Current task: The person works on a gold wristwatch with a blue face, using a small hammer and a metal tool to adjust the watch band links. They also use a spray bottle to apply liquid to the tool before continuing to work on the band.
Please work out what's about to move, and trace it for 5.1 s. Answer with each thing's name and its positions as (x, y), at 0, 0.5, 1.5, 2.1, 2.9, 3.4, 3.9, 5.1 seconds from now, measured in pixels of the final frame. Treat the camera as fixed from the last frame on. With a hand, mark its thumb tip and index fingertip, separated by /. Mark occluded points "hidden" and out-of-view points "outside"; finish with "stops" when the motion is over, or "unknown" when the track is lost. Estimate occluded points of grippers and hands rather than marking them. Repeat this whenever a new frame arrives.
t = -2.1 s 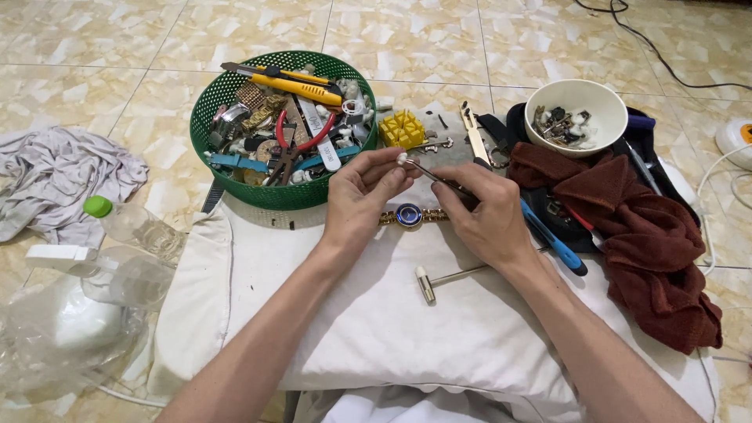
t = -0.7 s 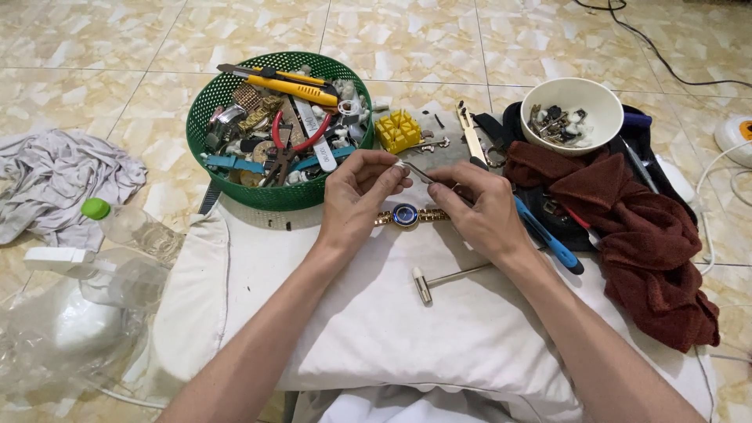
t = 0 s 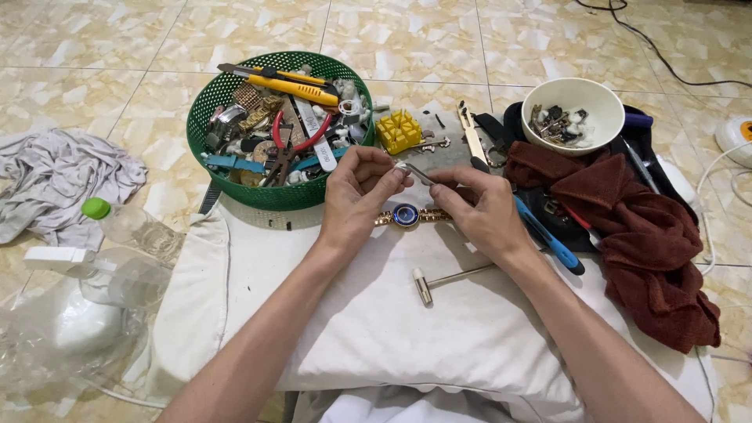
metal tweezers: (427, 179) (426, 180) (274, 232) (144, 248) (154, 242) (171, 231) (178, 226) (175, 231)
clear spray bottle with white trigger head: (107, 275) (107, 275) (107, 275) (107, 275) (80, 278) (99, 250) (123, 240) (128, 239)
small white cotton wad: (401, 166) (399, 166) (242, 224) (103, 240) (116, 233) (141, 220) (154, 216) (149, 220)
left hand: (401, 172)/(392, 159) (399, 175)/(394, 158) (205, 230)/(196, 231) (142, 265)/(119, 285) (128, 260)/(23, 272) (141, 230)/(47, 218) (172, 230)/(79, 211) (166, 236)/(99, 211)
right hand: (437, 188)/(425, 174) (440, 188)/(424, 176) (283, 239)/(275, 237) (151, 254)/(150, 255) (165, 247)/(159, 250) (179, 240)/(175, 241) (185, 233)/(184, 233) (185, 238)/(181, 239)

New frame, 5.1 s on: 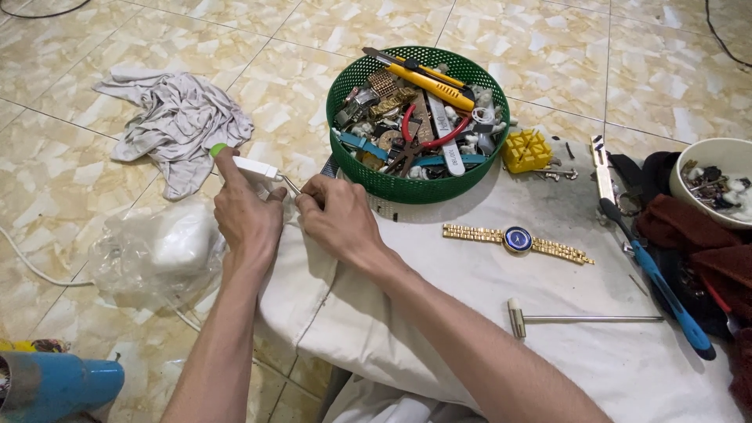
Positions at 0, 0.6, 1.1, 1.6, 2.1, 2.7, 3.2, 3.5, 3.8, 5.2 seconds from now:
metal tweezers: (297, 192) (296, 191) (296, 190) (296, 189) (400, 212) (592, 258) (590, 246) (574, 248) stops
clear spray bottle with white trigger head: (261, 188) (260, 187) (261, 187) (260, 189) (291, 199) stops
small white cotton wad: (280, 175) (280, 176) (280, 176) (280, 175) (371, 193) (568, 232) (562, 219) (546, 226) hidden (552, 224)
left hand: (280, 193)/(238, 156) (274, 194)/(238, 157) (278, 194)/(240, 157) (283, 194)/(233, 149) (297, 176)/(303, 180) (530, 257)/(524, 219) (544, 247)/(517, 220) (542, 244)/(519, 220) (542, 245)/(519, 222) (540, 247)/(548, 226)
right hand: (305, 200)/(299, 200) (304, 198)/(299, 199) (303, 199)/(299, 199) (306, 198)/(298, 197) (405, 220)/(406, 226) (594, 265)/(589, 258) (600, 248)/(584, 240) (580, 247)/(567, 237) (576, 250)/(566, 239) (587, 252)/(576, 242)

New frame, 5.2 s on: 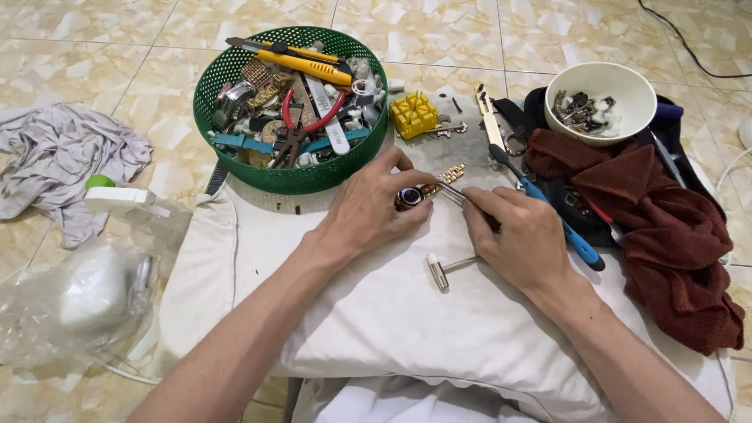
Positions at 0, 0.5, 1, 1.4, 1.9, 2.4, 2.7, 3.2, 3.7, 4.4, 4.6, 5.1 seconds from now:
metal tweezers: (464, 197) (467, 194) (461, 200) (464, 194) (458, 202) (476, 191) (475, 196) (461, 201) (452, 205) (451, 205) (461, 197) (466, 194)
small white cotton wad: (437, 180) (442, 177) hidden hidden hidden (460, 173) hidden hidden hidden hidden (440, 181) (445, 176)
left hand: (429, 205)/(434, 182) (428, 205)/(432, 183) (431, 198)/(406, 188) (430, 202)/(405, 189) (430, 206)/(405, 189) (429, 202)/(403, 194) (428, 201)/(404, 194) stops
right hand: (471, 198)/(462, 192) (475, 197)/(468, 191) (468, 199)/(459, 196) (473, 199)/(462, 195) (461, 205)/(454, 202) (481, 194)/(471, 192) (480, 196)/(469, 195) (467, 203)/(461, 204) (460, 208)/(451, 204) (458, 208)/(448, 204) (467, 204)/(460, 198) (475, 198)/(465, 193)

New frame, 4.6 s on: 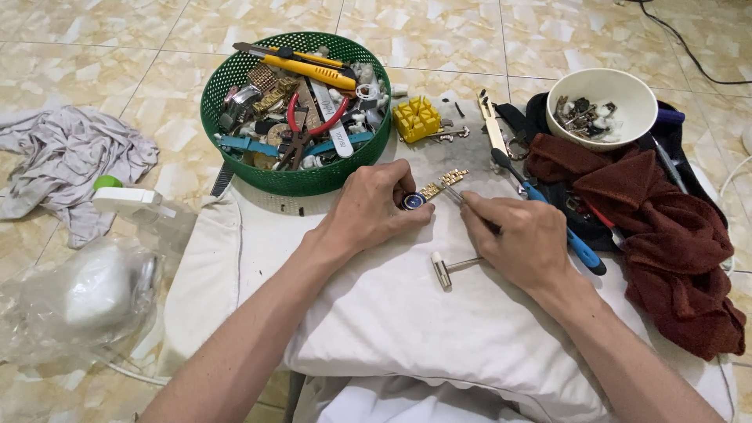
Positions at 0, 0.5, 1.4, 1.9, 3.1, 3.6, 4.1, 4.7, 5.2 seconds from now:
metal tweezers: (463, 200) (468, 197) (475, 194) (475, 195) (457, 206) (476, 191) (466, 200) (451, 207) (452, 207)
small white cotton wad: (442, 183) (447, 179) hidden hidden hidden (459, 172) (445, 181) (429, 193) (427, 190)
left hand: (433, 208)/(411, 193) (431, 207)/(411, 193) (430, 207)/(411, 193) (429, 212)/(410, 193) (430, 211)/(412, 191) (430, 213)/(405, 189) (426, 204)/(396, 191) stops
right hand: (469, 206)/(461, 201) (477, 200)/(467, 195) (478, 197)/(473, 193) (478, 196)/(471, 195) (458, 211)/(451, 205) (481, 193)/(473, 189) (465, 201)/(461, 197) (455, 211)/(448, 206) (458, 211)/(452, 204)

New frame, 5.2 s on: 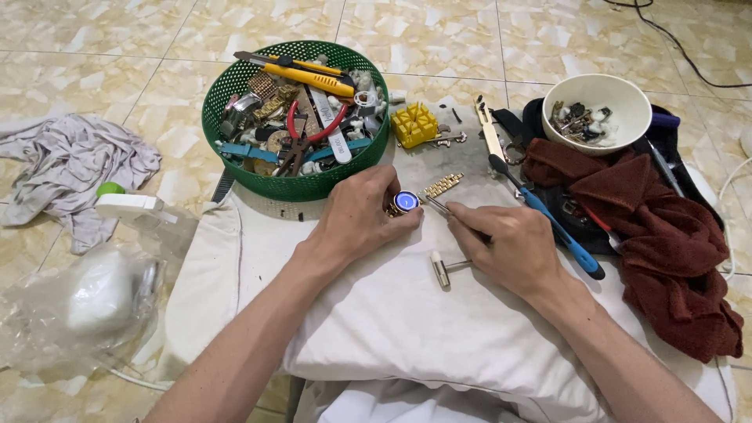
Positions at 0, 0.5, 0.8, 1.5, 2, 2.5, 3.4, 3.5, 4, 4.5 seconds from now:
metal tweezers: (449, 211) (446, 210) (443, 210) (451, 209) (465, 203) (477, 193) (475, 202) (481, 194) (471, 193) (454, 205)
small white cotton wad: (424, 195) (425, 196) (422, 196) hidden hidden (460, 175) (463, 173) (463, 173) (449, 171) (432, 186)
left hand: (422, 211)/(396, 197) (423, 207)/(394, 201) (425, 206)/(396, 203) (424, 207)/(397, 201) (423, 209)/(395, 199) (422, 210)/(395, 200) (425, 212)/(397, 199) (426, 212)/(397, 198) (415, 204)/(408, 181) (414, 202)/(414, 189)
right hand: (455, 215)/(449, 209) (452, 215)/(447, 208) (449, 216)/(443, 211) (453, 211)/(449, 214) (466, 206)/(459, 207) (482, 197)/(476, 191) (475, 202)/(469, 196) (485, 196)/(477, 187) (475, 197)/(468, 187) (457, 207)/(450, 200)

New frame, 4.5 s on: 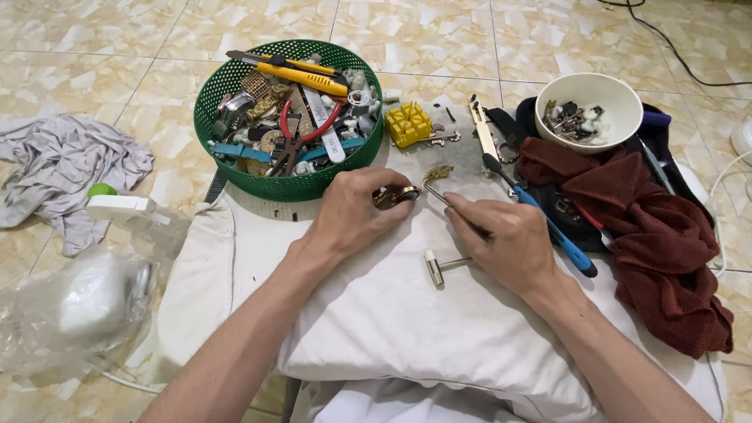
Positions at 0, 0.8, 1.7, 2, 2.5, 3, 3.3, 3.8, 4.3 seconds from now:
metal tweezers: (449, 204) (459, 194) (455, 198) (457, 198) (457, 196) (460, 192) stops
small white cotton wad: (427, 186) (439, 173) (435, 180) (438, 179) (438, 177) (441, 172) stops
left hand: (409, 202)/(408, 189) (410, 208)/(406, 197) (408, 208)/(401, 198) (407, 209)/(400, 198) (408, 207)/(406, 193) (414, 189)/(408, 187) stops
right hand: (451, 207)/(444, 199) (462, 198)/(454, 190) (460, 198)/(452, 197) (459, 201)/(449, 195) (460, 200)/(454, 192) (464, 196)/(458, 187) (467, 197)/(461, 184) (469, 201)/(473, 203) (467, 196)/(472, 203)

